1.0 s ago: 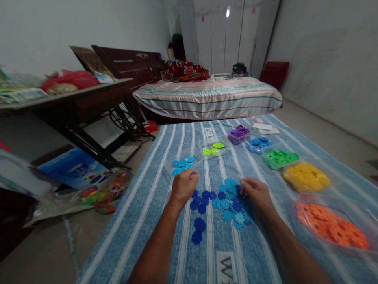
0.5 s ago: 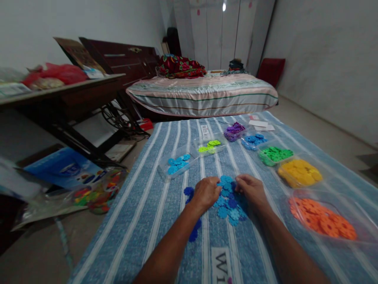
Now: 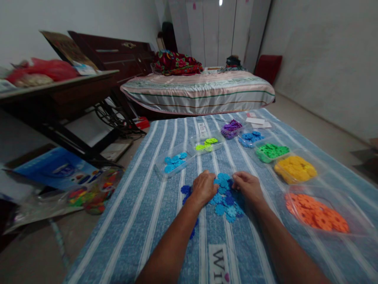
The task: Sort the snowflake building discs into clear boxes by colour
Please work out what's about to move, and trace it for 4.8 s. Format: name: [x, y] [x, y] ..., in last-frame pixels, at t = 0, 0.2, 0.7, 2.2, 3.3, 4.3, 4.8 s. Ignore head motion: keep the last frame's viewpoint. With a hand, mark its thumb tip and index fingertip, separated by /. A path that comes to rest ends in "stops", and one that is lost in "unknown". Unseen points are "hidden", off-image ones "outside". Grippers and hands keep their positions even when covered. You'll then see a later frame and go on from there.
light blue snowflake disc: hidden [216, 182] [178, 154] hidden hidden hidden hidden
left hand: [217, 185]/[216, 182] [217, 185]/[217, 183] [184, 155]/[183, 151] [209, 167]/[210, 173] [219, 182]/[221, 181] [212, 169]/[209, 172] [207, 171]/[207, 173]

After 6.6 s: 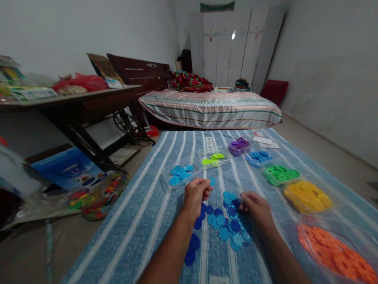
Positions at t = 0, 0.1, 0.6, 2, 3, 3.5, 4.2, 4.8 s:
light blue snowflake disc: [212, 182] [198, 171] hidden hidden hidden hidden hidden hidden
left hand: [211, 182]/[209, 186] [203, 177]/[201, 180] [222, 195]/[222, 197] [220, 192]/[221, 197] [217, 203]/[218, 202] [229, 201]/[226, 196] [222, 194]/[224, 197] [203, 175]/[202, 178]

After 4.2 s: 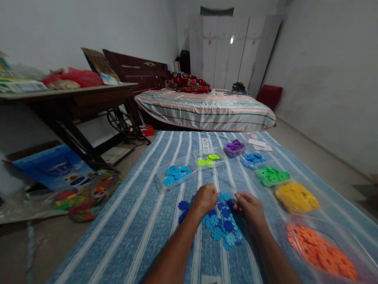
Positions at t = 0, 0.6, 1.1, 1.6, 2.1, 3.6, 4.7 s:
left hand: [217, 195]/[218, 198] [198, 176]/[198, 179] [215, 195]/[214, 197] [215, 199]/[217, 202] [216, 200]/[218, 204] [226, 207]/[226, 203] [224, 203]/[223, 203]

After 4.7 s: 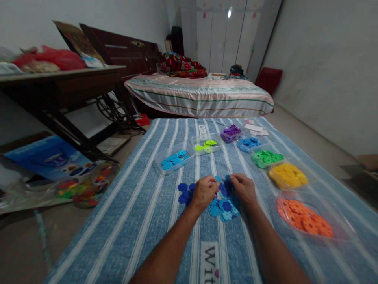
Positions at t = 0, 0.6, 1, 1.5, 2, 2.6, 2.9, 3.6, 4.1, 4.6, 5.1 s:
light blue snowflake disc: [227, 177] [228, 177] [228, 177] [228, 178] [227, 177] [228, 178] [228, 178] [221, 182] [194, 154] hidden hidden
left hand: [219, 184]/[218, 184] [232, 198]/[229, 195] [236, 207]/[232, 201] [235, 205]/[234, 199] [204, 165]/[202, 170] [215, 177]/[214, 180] [220, 182]/[219, 184] [222, 187]/[222, 187] [197, 161]/[196, 162] [209, 174]/[208, 175] [218, 182]/[218, 183]
right hand: [231, 176]/[228, 180] [231, 175]/[229, 178] [231, 175]/[229, 178] [231, 175]/[229, 178] [231, 176]/[229, 179] [230, 176]/[229, 179] [231, 176]/[229, 179] [225, 182]/[225, 188] [226, 178]/[225, 186] [226, 177]/[225, 186] [232, 173]/[230, 181]

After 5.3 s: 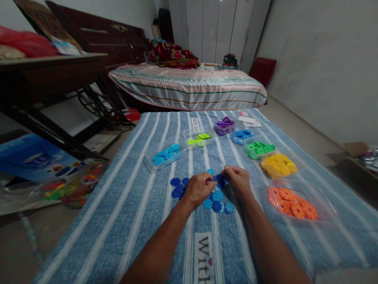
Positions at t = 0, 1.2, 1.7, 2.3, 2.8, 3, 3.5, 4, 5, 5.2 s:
light blue snowflake disc: hidden hidden hidden [216, 187] [189, 155] [177, 147] hidden hidden hidden hidden
light blue snowflake disc: hidden hidden hidden hidden hidden hidden hidden hidden [202, 171] [173, 147]
left hand: [215, 184]/[214, 185] [217, 200]/[215, 199] [216, 195]/[215, 196] [212, 191]/[215, 193] [187, 159]/[189, 162] [174, 151]/[176, 150] [178, 163]/[181, 164] [214, 198]/[214, 199] [199, 170]/[198, 174] [173, 150]/[174, 150]
right hand: [224, 166]/[223, 175] [221, 170]/[220, 177] [218, 189]/[216, 184] [219, 191]/[217, 186] [217, 182]/[216, 177] [218, 182]/[216, 178] [218, 181]/[216, 178] stops

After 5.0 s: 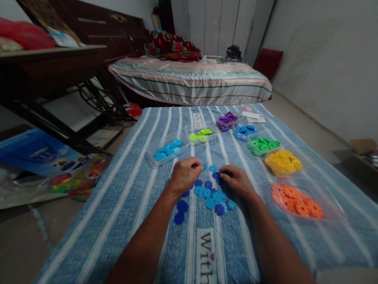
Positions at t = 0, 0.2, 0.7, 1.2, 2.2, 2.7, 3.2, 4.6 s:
light blue snowflake disc: [204, 167] [174, 143] hidden hidden hidden hidden hidden hidden
left hand: [201, 166]/[200, 170] [174, 146]/[175, 146] [170, 153]/[172, 154] [214, 193]/[216, 190] [208, 205]/[210, 201] [210, 207]/[209, 205] [211, 184]/[207, 186] [198, 173]/[196, 176]

